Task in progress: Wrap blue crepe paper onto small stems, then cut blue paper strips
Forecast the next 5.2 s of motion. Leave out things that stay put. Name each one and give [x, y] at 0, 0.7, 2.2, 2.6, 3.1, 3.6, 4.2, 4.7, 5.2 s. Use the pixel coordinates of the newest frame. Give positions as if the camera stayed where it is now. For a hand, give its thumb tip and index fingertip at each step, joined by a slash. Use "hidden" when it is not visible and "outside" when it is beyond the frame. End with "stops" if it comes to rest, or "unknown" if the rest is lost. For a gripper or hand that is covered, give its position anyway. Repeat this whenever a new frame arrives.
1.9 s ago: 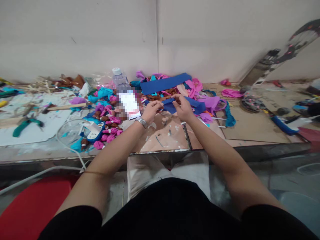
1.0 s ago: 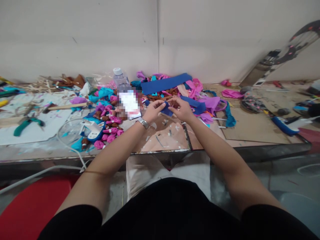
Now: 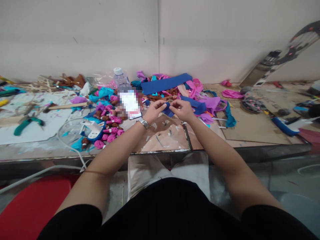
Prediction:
small stem wrapped in blue crepe paper: [167, 109] [166, 109] [167, 108] [167, 104] [168, 103] [167, 103] [168, 102] stops
left hand: [167, 105]/[167, 105] [168, 105]/[166, 104] [169, 107]/[168, 108] [166, 101]/[161, 108] [164, 104]/[162, 106] [165, 102]/[162, 105] [165, 100]/[161, 103] [163, 99]/[160, 106] [167, 105]/[163, 107]
right hand: [170, 107]/[170, 108] [167, 112]/[169, 106] [168, 109]/[165, 105] [170, 107]/[170, 101] [170, 106]/[170, 100] [171, 106]/[170, 101] [172, 105]/[170, 99] [172, 104]/[171, 98] [173, 103]/[173, 97]

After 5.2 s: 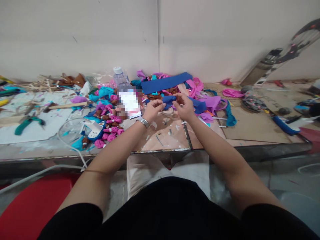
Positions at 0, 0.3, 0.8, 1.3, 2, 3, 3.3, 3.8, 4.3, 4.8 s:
small stem wrapped in blue crepe paper: [169, 100] [168, 100] [168, 103] [168, 107] [167, 107] [170, 105] [169, 106] stops
left hand: [167, 104]/[163, 106] [170, 108]/[164, 109] [162, 105]/[160, 101] [169, 106]/[167, 102] [168, 105]/[165, 104] [172, 110]/[170, 107] [173, 112]/[170, 103] [170, 114]/[171, 107] [167, 114]/[170, 112] [168, 109]/[167, 104]
right hand: [173, 102]/[173, 97] [173, 101]/[173, 96] [171, 103]/[171, 98] [168, 106]/[166, 102] [169, 108]/[166, 102] [170, 103]/[170, 99] [168, 107]/[170, 103] [167, 108]/[169, 104] [167, 111]/[167, 104] [170, 108]/[168, 102]

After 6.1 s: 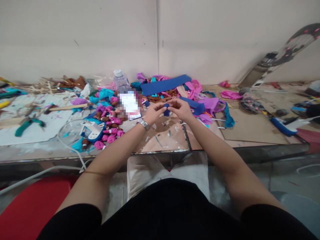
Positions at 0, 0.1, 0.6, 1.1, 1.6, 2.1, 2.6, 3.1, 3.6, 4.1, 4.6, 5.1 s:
left hand: [168, 108]/[168, 105] [168, 108]/[167, 103] [171, 112]/[169, 112] [170, 112]/[170, 110] [170, 112]/[169, 114] [170, 112]/[168, 113] [168, 109]/[164, 114] [167, 109]/[165, 112] [168, 109]/[166, 108] [168, 108]/[165, 109] [168, 108]/[166, 108] [170, 110]/[168, 107]
right hand: [167, 109]/[168, 103] [167, 108]/[167, 103] [168, 107]/[169, 104] [168, 108]/[168, 104] [167, 108]/[167, 104] [166, 110]/[168, 110] [167, 110]/[170, 110] [168, 110]/[169, 108] [169, 110]/[166, 110] [169, 109]/[166, 109] [169, 109]/[166, 109] [168, 109]/[169, 108]

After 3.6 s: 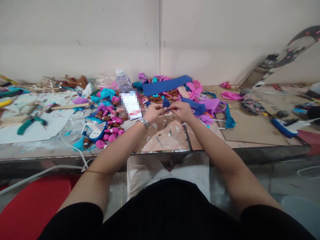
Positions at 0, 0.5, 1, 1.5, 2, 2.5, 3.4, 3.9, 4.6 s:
right hand: [171, 110]/[167, 110] [170, 109]/[167, 109] [170, 109]/[167, 109] [170, 110]/[170, 108] [170, 110]/[173, 104] [170, 109]/[170, 107] stops

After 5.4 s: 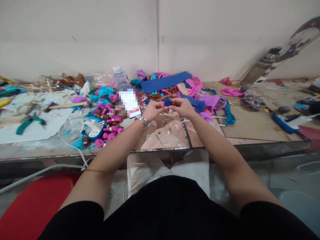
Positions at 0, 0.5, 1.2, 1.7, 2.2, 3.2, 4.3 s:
left hand: [170, 108]/[167, 111] [170, 111]/[168, 113] [171, 108]/[169, 111] [170, 106]/[170, 111] [168, 103]/[168, 109] [165, 99]/[168, 106] [167, 103]/[166, 104]

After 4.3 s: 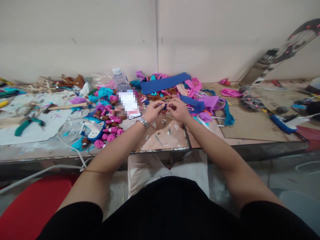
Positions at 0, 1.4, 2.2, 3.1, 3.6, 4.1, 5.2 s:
left hand: [167, 104]/[166, 104] [166, 112]/[168, 106] [166, 109]/[165, 107] [168, 108]/[166, 105] [170, 109]/[166, 107] [169, 109]/[166, 106] [167, 105]/[162, 103]

